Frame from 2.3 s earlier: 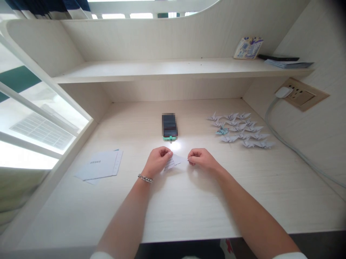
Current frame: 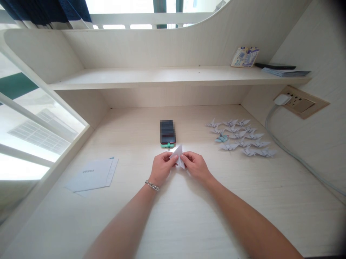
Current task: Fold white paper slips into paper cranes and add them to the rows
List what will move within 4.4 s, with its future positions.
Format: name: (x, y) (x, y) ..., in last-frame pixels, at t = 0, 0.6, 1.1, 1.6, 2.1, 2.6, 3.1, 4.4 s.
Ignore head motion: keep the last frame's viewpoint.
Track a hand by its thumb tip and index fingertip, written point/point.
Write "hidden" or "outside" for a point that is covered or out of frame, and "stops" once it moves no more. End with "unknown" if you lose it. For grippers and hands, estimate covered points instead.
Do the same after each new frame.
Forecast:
folded white paper slip: (179, 155) (178, 156) (178, 157) (177, 158) (181, 156) (181, 163) (185, 165) (183, 167)
right hand: (182, 157)/(180, 160) (181, 158)/(179, 159) (180, 162)/(178, 158) (180, 162)/(177, 158) (183, 160)/(180, 158) (185, 161)/(180, 157) (183, 163)/(182, 161) (181, 164)/(181, 159)

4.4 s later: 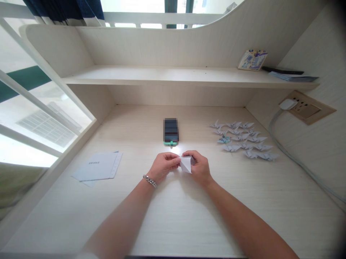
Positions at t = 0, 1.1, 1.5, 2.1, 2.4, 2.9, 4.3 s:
folded white paper slip: (185, 164) (180, 164) (177, 162) (176, 159) (177, 158) (176, 157) (175, 163)
left hand: (181, 159)/(181, 159) (176, 159)/(176, 160) (172, 157)/(173, 158) (173, 158)/(173, 157) (173, 159)/(174, 157) (173, 159)/(172, 158) (173, 157)/(173, 161)
right hand: (184, 161)/(184, 156) (178, 163)/(178, 156) (181, 156)/(179, 152) (178, 158)/(178, 152) stops

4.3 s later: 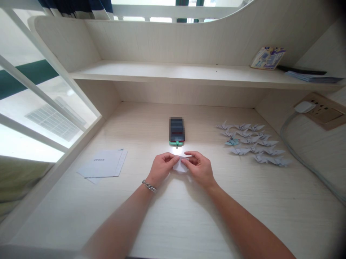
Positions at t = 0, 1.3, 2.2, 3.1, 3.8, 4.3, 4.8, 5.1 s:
folded white paper slip: (181, 164) (181, 162) (181, 164) (185, 156) (180, 162) stops
right hand: (184, 160)/(185, 154) (184, 160)/(183, 161) (184, 160)/(183, 160) (191, 153)/(190, 153) (186, 157)/(185, 158) stops

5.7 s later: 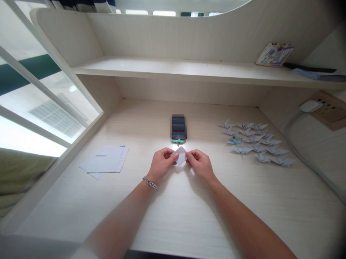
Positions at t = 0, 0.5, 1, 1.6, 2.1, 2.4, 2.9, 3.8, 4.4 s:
folded white paper slip: (181, 156) (180, 158) (178, 168) (179, 166) (177, 162) (181, 162) (180, 165) (178, 163) (183, 158)
right hand: (187, 154)/(187, 158) (186, 156)/(186, 158) (183, 162)/(183, 164) (184, 161)/(183, 162) (186, 158)/(185, 160) (185, 158)/(184, 159) (185, 160)/(184, 162) (185, 158)/(185, 161) (188, 154)/(187, 157)

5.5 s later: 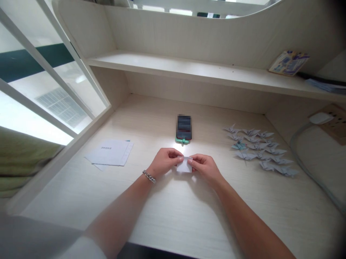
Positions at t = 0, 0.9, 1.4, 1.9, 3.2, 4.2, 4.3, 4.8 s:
folded white paper slip: (184, 165) (185, 169) (186, 173) (186, 169) stops

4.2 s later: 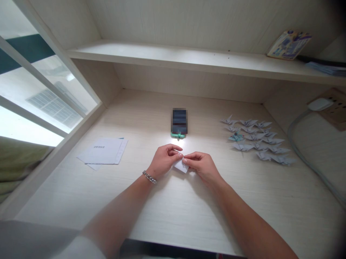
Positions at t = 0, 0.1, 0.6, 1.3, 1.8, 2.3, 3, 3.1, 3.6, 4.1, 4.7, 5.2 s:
left hand: (183, 155)/(183, 151) (183, 156)/(183, 151) (183, 156)/(182, 151) (183, 156)/(182, 151) (182, 156)/(183, 151) (182, 155)/(183, 151) (182, 157)/(182, 150) (181, 156)/(182, 150) (183, 156)/(183, 152) (182, 157)/(182, 151) (182, 154)/(182, 158) (182, 153)/(180, 158)
right hand: (184, 161)/(184, 159) (184, 161)/(184, 159) (184, 161)/(184, 159) (184, 161)/(185, 159) (184, 162)/(185, 159) (184, 162)/(185, 159) (184, 162)/(185, 160) (184, 162)/(185, 160) (184, 162)/(184, 160) (182, 161)/(183, 162) (183, 159)/(184, 165) (184, 158)/(185, 167)

